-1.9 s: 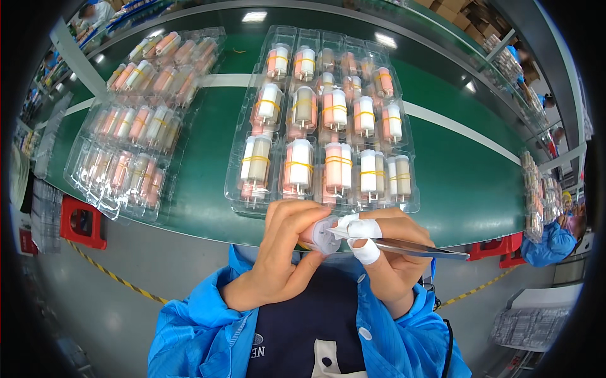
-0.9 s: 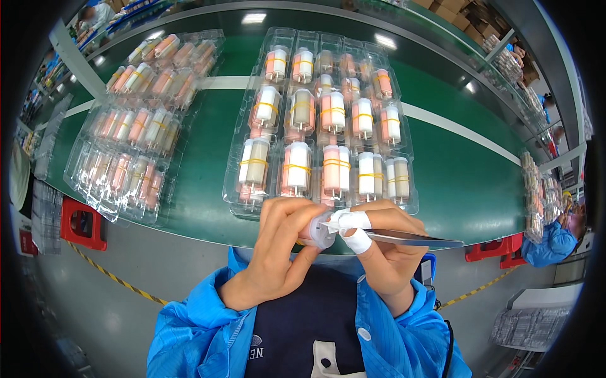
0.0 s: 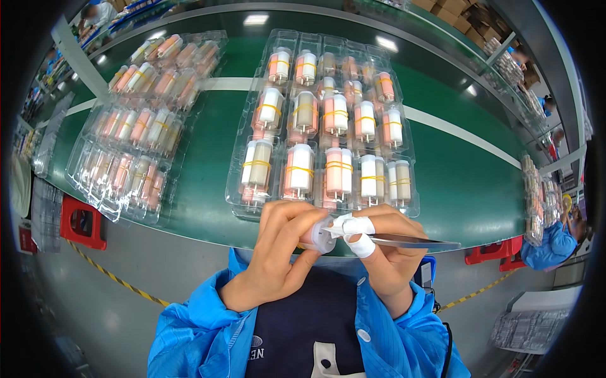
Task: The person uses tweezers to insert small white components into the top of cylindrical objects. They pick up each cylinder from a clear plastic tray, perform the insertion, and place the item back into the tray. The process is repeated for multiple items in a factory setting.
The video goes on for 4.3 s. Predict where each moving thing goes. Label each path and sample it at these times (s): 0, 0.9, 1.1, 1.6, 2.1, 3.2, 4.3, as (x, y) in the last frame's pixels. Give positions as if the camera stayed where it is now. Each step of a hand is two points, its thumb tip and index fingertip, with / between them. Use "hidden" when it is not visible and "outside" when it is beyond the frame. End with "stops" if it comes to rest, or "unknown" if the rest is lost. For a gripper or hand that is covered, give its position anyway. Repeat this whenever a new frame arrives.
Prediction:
metal tweezers: (394, 240) (395, 220) (399, 230) (394, 238) (394, 238) (407, 222) (395, 241)
rubber-banded three-cylinder bundle: (316, 234) (312, 238) (309, 237) (308, 240) (310, 242) (303, 242) (315, 246)
left hand: (318, 246)/(321, 213) (317, 250)/(318, 218) (319, 252)/(312, 218) (320, 256)/(310, 218) (321, 257)/(312, 220) (314, 271)/(320, 219) (319, 255)/(321, 225)
right hand: (349, 239)/(350, 223) (351, 232)/(350, 218) (359, 237)/(360, 219) (348, 240)/(351, 219) (350, 239)/(352, 223) (379, 225)/(379, 208) (353, 245)/(356, 229)

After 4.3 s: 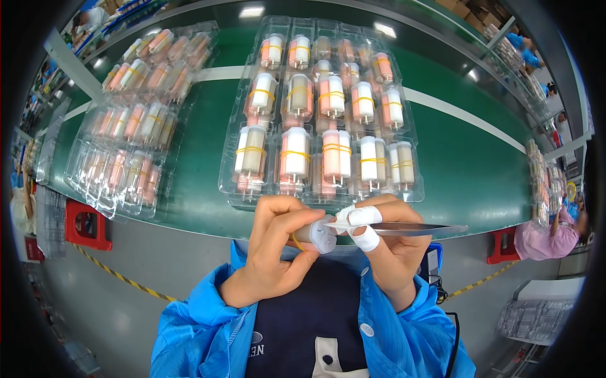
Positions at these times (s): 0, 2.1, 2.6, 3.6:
metal tweezers: (398, 228) (395, 215) (395, 220) (395, 228)
left hand: (318, 244)/(318, 212) (314, 237)/(307, 203) (321, 243)/(318, 205) (317, 244)/(304, 212)
right hand: (353, 232)/(356, 215) (358, 226)/(362, 204) (352, 225)/(356, 209) (350, 233)/(354, 215)

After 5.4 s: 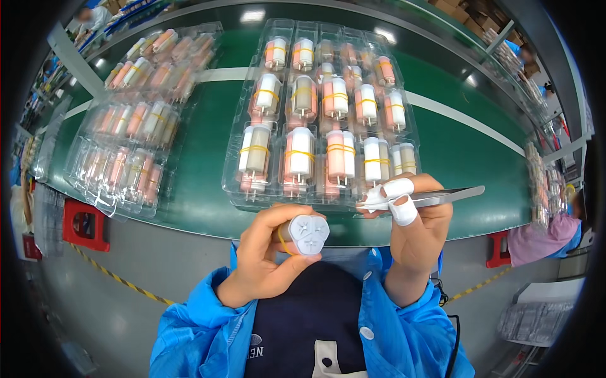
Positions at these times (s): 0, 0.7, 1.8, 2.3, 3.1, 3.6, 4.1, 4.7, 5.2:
metal tweezers: (421, 199) (408, 209) (399, 211) (396, 210) (393, 210) stops
rubber-banded three-cylinder bundle: (303, 234) (298, 227) (312, 239) (311, 237) (315, 242) stops
left hand: (316, 254)/(303, 208) (296, 248)/(308, 196) (324, 259)/(316, 220) (324, 257)/(313, 218) (321, 255)/(319, 227) (323, 258)/(318, 227) (323, 259)/(314, 232) (324, 262)/(313, 229) (326, 267)/(312, 224)
right hand: (382, 207)/(379, 194) (374, 218)/(374, 201) (366, 221)/(368, 204) (362, 220)/(364, 203) (359, 220)/(361, 203) stops

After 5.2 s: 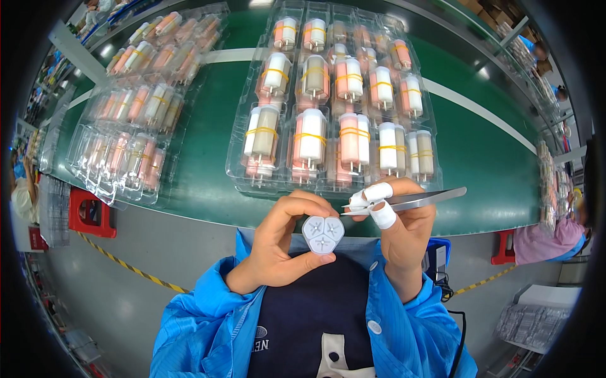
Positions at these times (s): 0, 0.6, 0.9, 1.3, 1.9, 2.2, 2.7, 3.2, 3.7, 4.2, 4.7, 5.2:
metal tweezers: (405, 203) (410, 207) (412, 207) (413, 208) (413, 216) (409, 218) (405, 217) (405, 218) (471, 216) (465, 181) stops
rubber-banded three-cylinder bundle: (322, 233) (322, 240) (321, 242) (321, 244) (321, 247) (321, 248) (319, 249) (327, 249) (327, 248) (344, 33) (344, 37) (344, 39)
left hand: (335, 259)/(322, 213) (333, 260)/(329, 223) (331, 257)/(328, 229) (329, 258)/(329, 233) (323, 271)/(329, 222) (326, 272)/(329, 226) (330, 271)/(336, 236) (330, 264)/(334, 243) (329, 260)/(326, 239) (362, 38)/outside (358, 44)/(340, 30) (183, 26)/(166, 25)
right hand: (369, 211)/(372, 194) (374, 215)/(378, 198) (378, 216)/(381, 198) (381, 215)/(384, 197) (380, 225)/(383, 207) (375, 227)/(377, 212) (369, 228)/(373, 212) (370, 230)/(374, 213) (479, 222)/(462, 206) (467, 175)/(460, 168) (465, 181)/(459, 173) (462, 178)/(457, 170)

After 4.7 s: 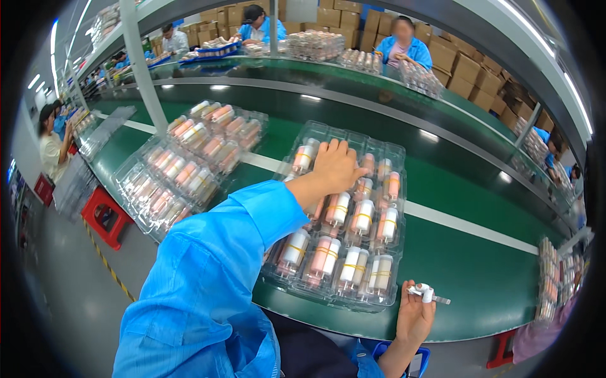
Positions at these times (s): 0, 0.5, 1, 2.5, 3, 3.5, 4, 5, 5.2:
metal tweezers: (430, 297) (430, 295) (424, 288) (333, 327) (332, 326) (333, 325) (337, 320) stops
rubber-banded three-cylinder bundle: (223, 114) (224, 112) (204, 102) (280, 310) (280, 309) (281, 308) (288, 314) (279, 309) (279, 311)
left hand: (361, 172)/(350, 157) (233, 118)/(221, 110) (210, 97)/(204, 95) (284, 325)/(300, 291) (284, 324)/(299, 291) (284, 323)/(300, 292) (289, 324)/(303, 297) (280, 324)/(300, 296) (279, 324)/(299, 297)
right hand: (430, 294)/(427, 287) (427, 292)/(426, 284) (423, 286)/(421, 279) (302, 324)/(307, 310) (301, 322)/(305, 309) (304, 320)/(306, 308) (301, 318)/(299, 309) (305, 315)/(305, 303) (306, 315)/(308, 304)

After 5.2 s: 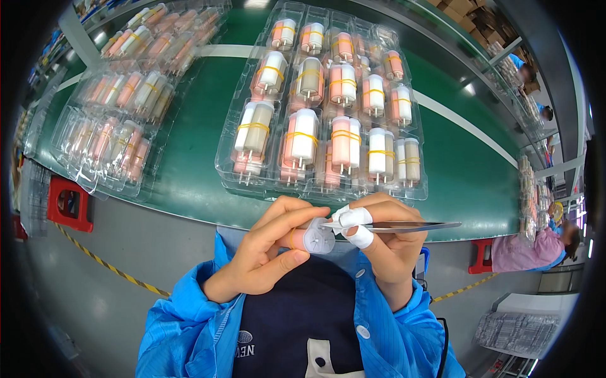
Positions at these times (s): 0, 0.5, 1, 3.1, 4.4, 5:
metal tweezers: (391, 227) (391, 233) (413, 210) (385, 231) stops
left hand: (311, 256)/(325, 210) (313, 257)/(322, 210) (305, 259)/(319, 209) (305, 243)/(312, 211) (305, 241)/(311, 211) (306, 244)/(316, 217)
right hand: (347, 233)/(348, 217) (342, 233)/(342, 221) (376, 223)/(375, 204) (339, 231)/(345, 215) (338, 231)/(340, 220) (339, 232)/(336, 222)

